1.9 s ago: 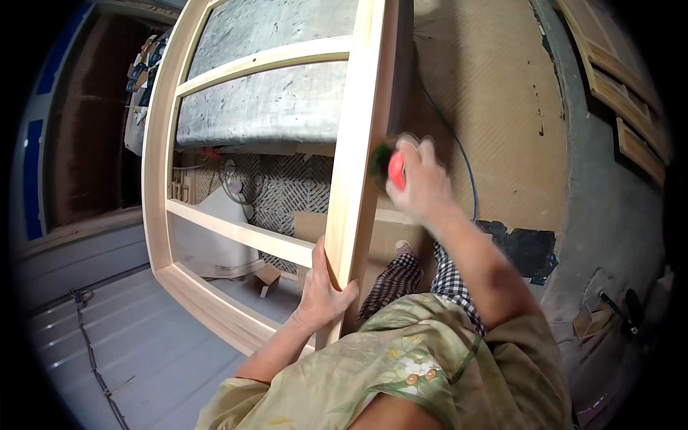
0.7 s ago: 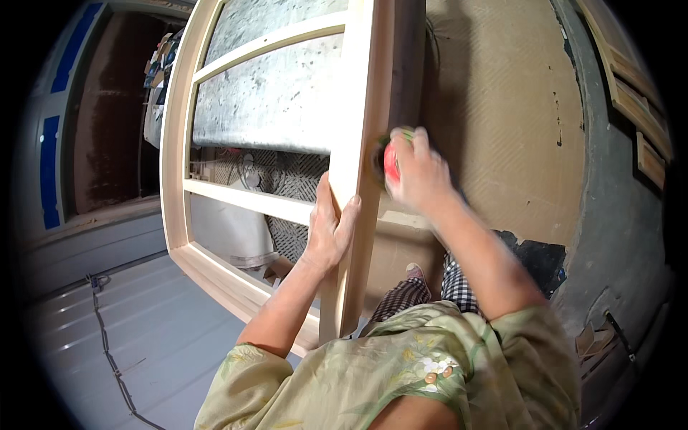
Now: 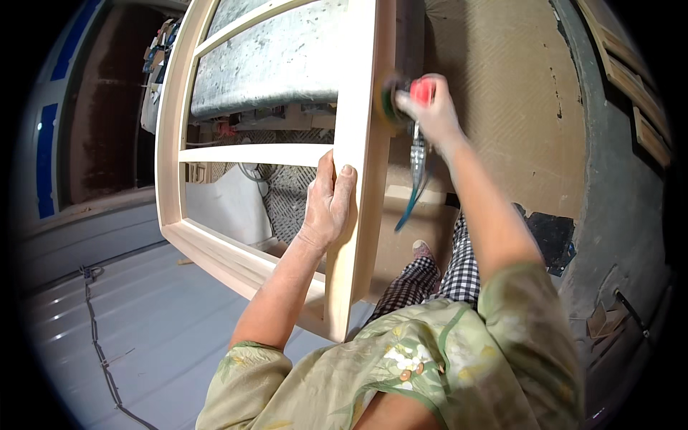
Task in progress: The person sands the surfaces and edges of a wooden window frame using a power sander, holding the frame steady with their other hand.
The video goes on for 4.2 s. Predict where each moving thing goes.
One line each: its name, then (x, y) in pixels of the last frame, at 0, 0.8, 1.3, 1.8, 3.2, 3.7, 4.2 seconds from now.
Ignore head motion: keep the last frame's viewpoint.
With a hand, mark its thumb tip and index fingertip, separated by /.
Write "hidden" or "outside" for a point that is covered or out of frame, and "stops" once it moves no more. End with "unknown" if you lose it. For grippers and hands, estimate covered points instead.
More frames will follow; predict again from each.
red pneumatic sander with yellow-green pad and blue hose: (406, 100) (394, 181) (386, 154) (386, 204) (394, 171) (415, 131) outside
left hand: (346, 167)/(340, 151) (343, 193)/(340, 168) (338, 192)/(336, 167) (340, 181)/(338, 161) (342, 186)/(328, 156) (357, 199)/(322, 163) (372, 214)/(344, 179)
right hand: (396, 108)/(418, 92) (394, 189)/(407, 151) (399, 168)/(391, 130) (393, 217)/(400, 182) (391, 187)/(412, 155) (403, 144)/(427, 120) (392, 21)/outside

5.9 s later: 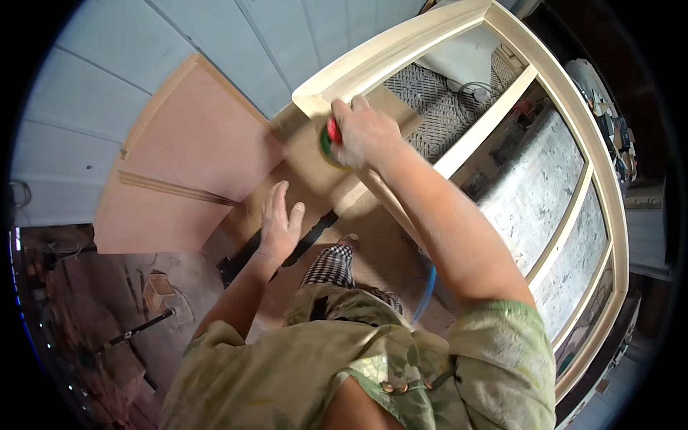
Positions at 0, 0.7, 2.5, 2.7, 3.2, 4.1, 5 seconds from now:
red pneumatic sander with yellow-green pad and blue hose: (333, 137) (533, 351) (574, 235) (549, 261) (525, 283) (570, 325) (553, 342)
left hand: (301, 207)/(286, 183) (441, 244)/(444, 224) (492, 229)/(506, 210) (492, 226)/(505, 208) (494, 224)/(502, 205) (524, 262)/(536, 241) (522, 253)/(534, 237)
right hand: (341, 144)/(347, 115) (528, 352)/(544, 344) (566, 240)/(576, 232) (545, 268)/(558, 258) (519, 294)/(529, 272) (562, 324)/(566, 316) (550, 348)/(561, 336)

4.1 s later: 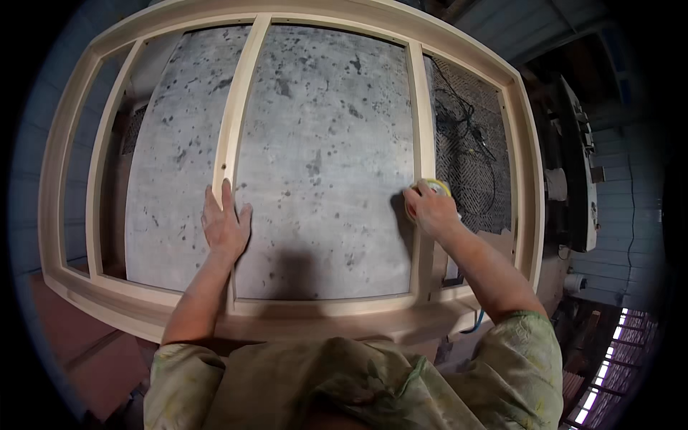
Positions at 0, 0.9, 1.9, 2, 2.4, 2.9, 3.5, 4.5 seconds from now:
red pneumatic sander with yellow-green pad and blue hose: (430, 197) (425, 238) (421, 264) (427, 276) (428, 268) (349, 295) (275, 291) (196, 284)
left hand: (244, 208)/(223, 180) (227, 205)/(217, 180) (226, 201)/(215, 178) (228, 201)/(215, 177) (226, 201)/(211, 179) (246, 194)/(230, 173) (219, 209)/(215, 199) (89, 289)/(79, 287)
right hand: (413, 206)/(407, 193) (427, 249)/(432, 221) (427, 282)/(417, 267) (436, 292)/(425, 282) (435, 284)/(429, 271) (359, 305)/(342, 283) (289, 307)/(265, 295) (201, 294)/(185, 265)

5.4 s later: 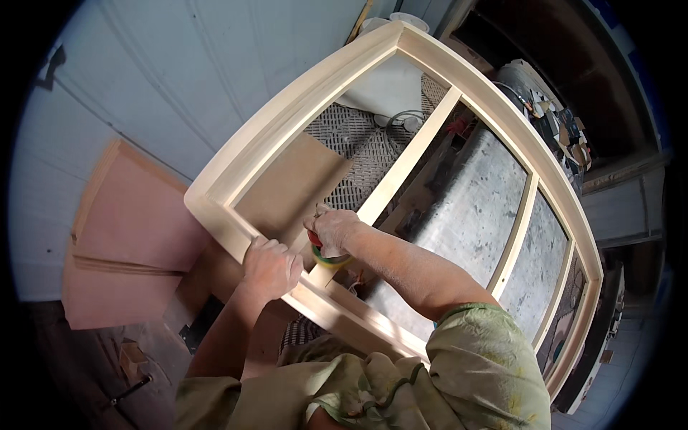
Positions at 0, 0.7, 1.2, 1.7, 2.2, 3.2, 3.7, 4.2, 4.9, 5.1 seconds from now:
red pneumatic sander with yellow-green pad and blue hose: (326, 244) (405, 188) (336, 255) (340, 230) (352, 215) (417, 177) (356, 268) (352, 218) (327, 281) (424, 344)
left hand: (296, 259)/(287, 266) (290, 260)/(281, 269) (296, 259)/(288, 263) (285, 263)/(281, 266) (298, 252)/(291, 259) (287, 252)/(282, 260) (291, 255)/(284, 260) (264, 237)/(253, 216) (237, 246)/(244, 248) (243, 243)/(250, 255)
right hand: (330, 246)/(317, 229) (407, 183)/(419, 186) (335, 267)/(329, 237) (351, 251)/(336, 219) (346, 221)/(341, 197) (416, 171)/(431, 171) (362, 257)/(360, 261) (361, 224)/(357, 193) (330, 291)/(338, 255) (419, 347)/(445, 328)

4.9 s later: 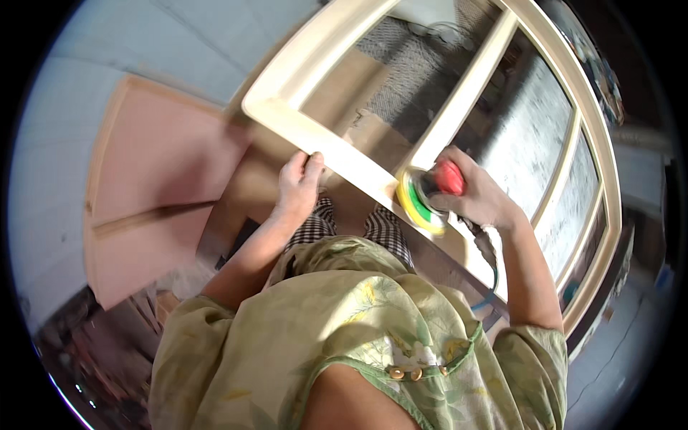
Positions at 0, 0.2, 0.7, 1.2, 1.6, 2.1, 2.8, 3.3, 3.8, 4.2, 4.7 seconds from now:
red pneumatic sander with yellow-green pad and blue hose: (430, 190) (503, 260) (521, 312) (527, 310) (526, 312) (538, 318) (540, 320) (500, 259) (512, 286) (438, 190) (373, 141)
left hand: (316, 155)/(320, 157) (325, 151)/(328, 165) (409, 232)/(434, 205) (430, 249)/(453, 224) (434, 253)/(465, 235) (484, 293)/(506, 279) (497, 302)/(514, 304) (421, 235)/(442, 226) (440, 272)/(457, 248) (426, 210)/(430, 159) (375, 149)/(365, 103)
right hand: (435, 202)/(439, 163) (501, 263)/(519, 246) (524, 310)/(537, 313) (528, 310)/(539, 312) (524, 312)/(535, 315) (535, 319)/(547, 319) (538, 324)/(551, 313) (498, 263)/(509, 235) (524, 283)/(530, 272) (461, 208)/(455, 185) (449, 246)/(465, 235)

